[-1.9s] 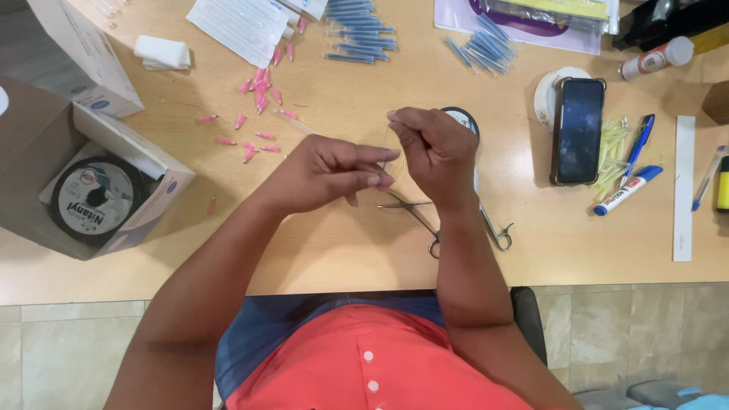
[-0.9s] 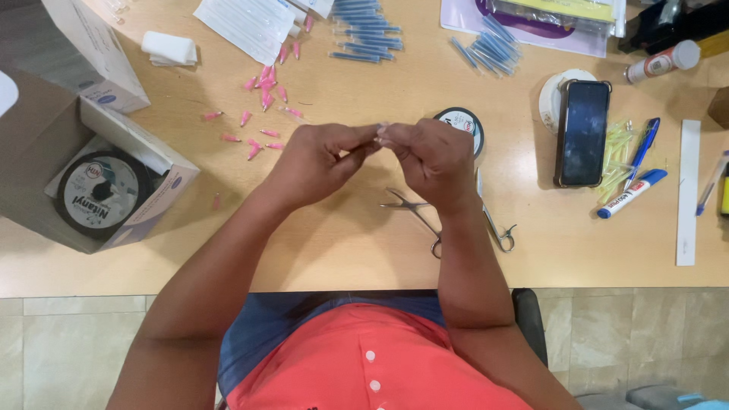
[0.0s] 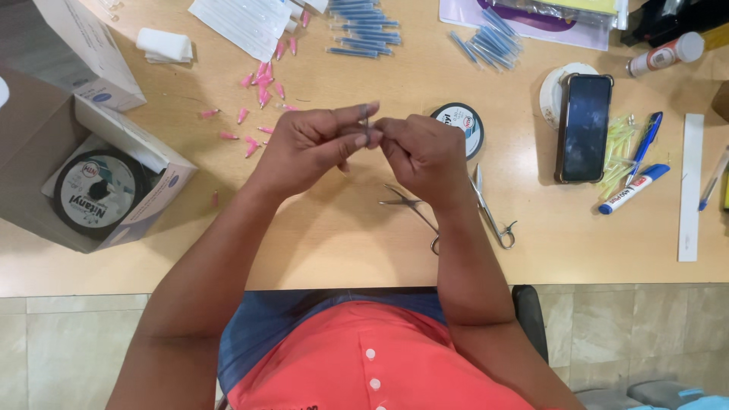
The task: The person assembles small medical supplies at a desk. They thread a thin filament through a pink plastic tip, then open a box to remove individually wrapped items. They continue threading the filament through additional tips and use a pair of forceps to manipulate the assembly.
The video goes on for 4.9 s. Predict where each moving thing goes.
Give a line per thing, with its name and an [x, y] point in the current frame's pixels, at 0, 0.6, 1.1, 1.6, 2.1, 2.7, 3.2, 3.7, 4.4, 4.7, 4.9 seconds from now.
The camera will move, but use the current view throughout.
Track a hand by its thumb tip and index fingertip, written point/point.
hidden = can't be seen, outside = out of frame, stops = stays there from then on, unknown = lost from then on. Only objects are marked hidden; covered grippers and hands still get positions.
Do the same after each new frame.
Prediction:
thin blue suture thread with needle: [367, 123] [371, 117] [373, 120] [372, 127] [375, 141] [369, 169] [371, 147] [374, 138] [357, 139] [350, 140] [350, 140]
left hand: [364, 142]/[373, 108] [354, 129]/[372, 115] [362, 138]/[375, 123] [373, 152]/[377, 125] [379, 168]/[385, 142] [376, 182]/[377, 134] [371, 160]/[375, 130] [364, 147]/[367, 140] [345, 146]/[349, 151] [348, 144]/[352, 138] [344, 148]/[345, 138]
right hand: [376, 131]/[379, 131] [377, 129]/[375, 137] [381, 127]/[380, 135] [406, 113]/[402, 114] [379, 158]/[380, 117] [372, 168]/[370, 157] [375, 136]/[377, 138] [383, 125]/[383, 130] [343, 152]/[336, 134] [350, 146]/[346, 136] [355, 140]/[349, 139]

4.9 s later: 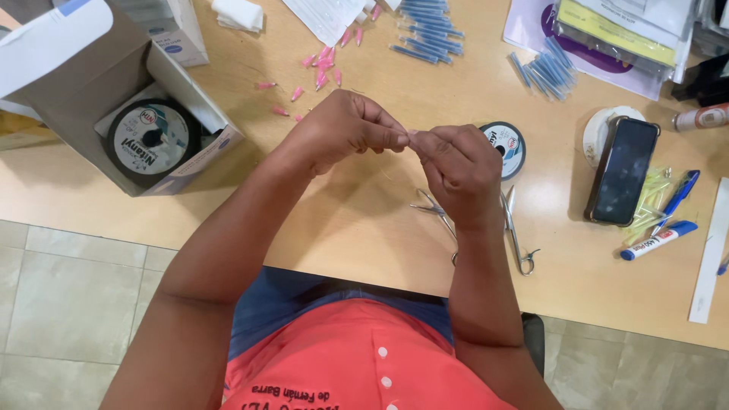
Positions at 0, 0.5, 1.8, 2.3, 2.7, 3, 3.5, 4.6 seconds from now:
thin blue suture thread with needle: [410, 137] [431, 135] [422, 131] [422, 133] [422, 131] [422, 134] [431, 134] [420, 157]
clear plastic needle cap: hidden [365, 122] [415, 130] [417, 132] [417, 131] [419, 132] [424, 132] hidden
left hand: [402, 143]/[403, 134] [348, 103]/[360, 109] [408, 129]/[413, 126] [408, 131]/[415, 131] [415, 132]/[416, 129] [412, 136]/[417, 128] [414, 127]/[420, 129] [418, 159]/[412, 156]
right hand: [417, 138]/[411, 135] [441, 136]/[441, 134] [432, 130]/[432, 131] [427, 134]/[429, 136] [428, 131]/[427, 132] [421, 140]/[426, 131] [415, 153]/[449, 101] [412, 162]/[417, 144]

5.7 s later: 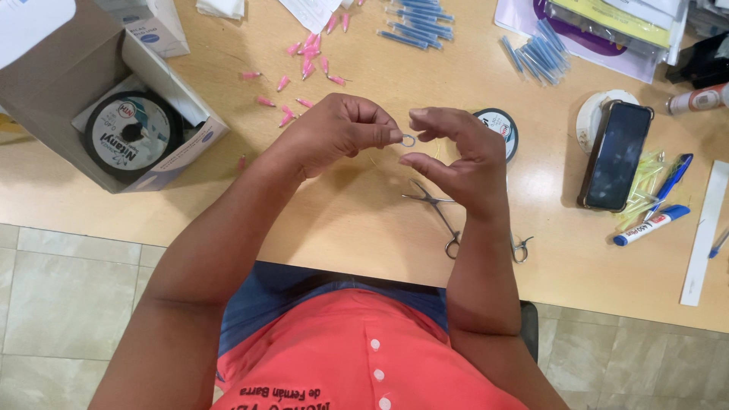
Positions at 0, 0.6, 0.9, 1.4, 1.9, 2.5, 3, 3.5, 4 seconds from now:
left hand: [399, 138]/[399, 135] [400, 140]/[399, 137] [398, 137]/[399, 132] [401, 141]/[399, 137] [397, 140]/[399, 136] [397, 141]/[408, 116] [406, 130]/[409, 122] [403, 137]/[406, 131] [403, 131]/[406, 124]
right hand: [400, 155]/[417, 119] [407, 144]/[417, 137] [409, 138]/[416, 132] [397, 151]/[410, 121] [406, 139]/[408, 142] [401, 137]/[404, 142] [409, 131]/[413, 123] [409, 132]/[414, 129] [410, 131]/[419, 122]

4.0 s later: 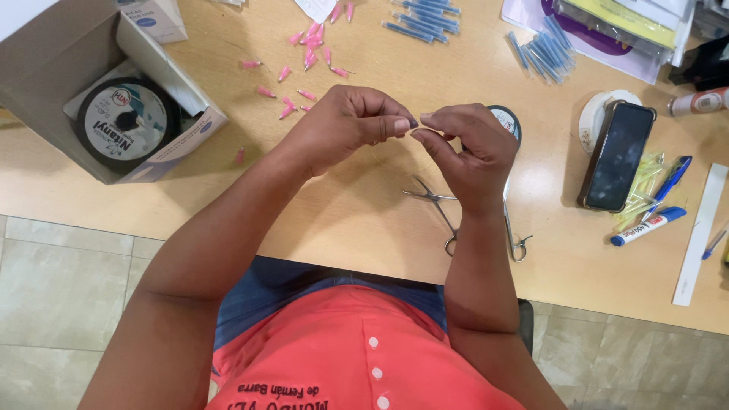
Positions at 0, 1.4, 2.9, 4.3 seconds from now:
clear plastic needle cap: hidden [409, 133] [411, 112] [534, 69]
left hand: [408, 127]/[411, 120] [407, 139]/[412, 115] [410, 126]/[406, 97] [321, 28]/[321, 30]
right hand: [415, 127]/[425, 118] [416, 128]/[423, 123] [416, 113]/[423, 112] [537, 82]/[548, 81]

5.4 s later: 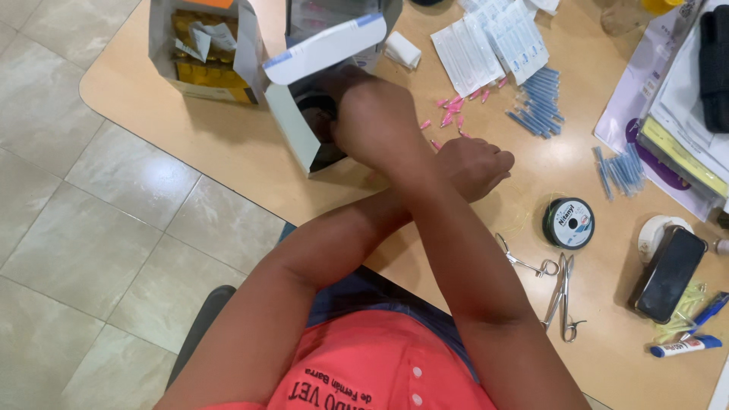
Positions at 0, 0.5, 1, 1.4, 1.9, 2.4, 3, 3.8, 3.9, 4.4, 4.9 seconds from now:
large black Nitanyl spool: [319, 112] [374, 96] [476, 25] [424, 65] [379, 81] [411, 61] [401, 67] stops
white cardboard box with blue-edged lid: [321, 108] [321, 108] [321, 108] [321, 108] [321, 108] [321, 108] [317, 111] [302, 104] [301, 104] [305, 109] [307, 105]
wrapped green needle packets: hidden [337, 133] [337, 133] [337, 133] [337, 133] [337, 133] [337, 133] [289, 135] [289, 133] [296, 114] [299, 105]
left hand: [506, 173]/[492, 168] [434, 145]/[440, 143] [483, 170]/[477, 175] [481, 164]/[479, 171] [476, 163]/[471, 167] [434, 191]/[445, 196] [338, 176]/[343, 171] [322, 171]/[328, 181] [318, 177]/[329, 183] stops
right hand: [336, 121]/[334, 102] [405, 87]/[401, 78] [492, 44]/[499, 31] [447, 57]/[447, 41] [410, 63]/[397, 38] [434, 63]/[436, 45] [417, 80]/[417, 66] [306, 127]/[287, 106] [311, 126]/[305, 114] [324, 114]/[323, 106] [317, 120]/[323, 102]

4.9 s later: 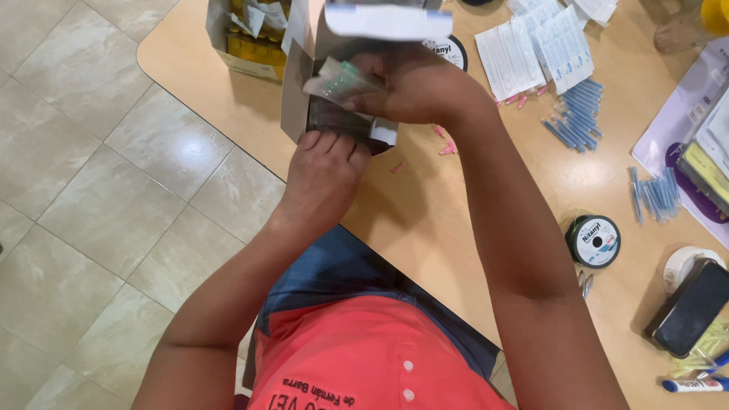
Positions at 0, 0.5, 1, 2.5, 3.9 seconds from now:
white cardboard box with blue-edged lid: [344, 89] [342, 99] [344, 90] [359, 109] [359, 109]
wrapped green needle packets: [342, 83] [333, 126] [334, 97] [410, 50] [501, 200]
wrapped pink needle packets: hidden hidden hidden [335, 94] [368, 83]
left hand: [345, 159]/[353, 164] [343, 163]/[353, 165] [344, 163]/[352, 162] [314, 128]/[331, 121] [357, 84]/[331, 102]
right hand: [353, 104]/[360, 88] [354, 111]/[349, 106] [360, 122]/[338, 86] [363, 80]/[364, 64] [469, 194]/[474, 184]

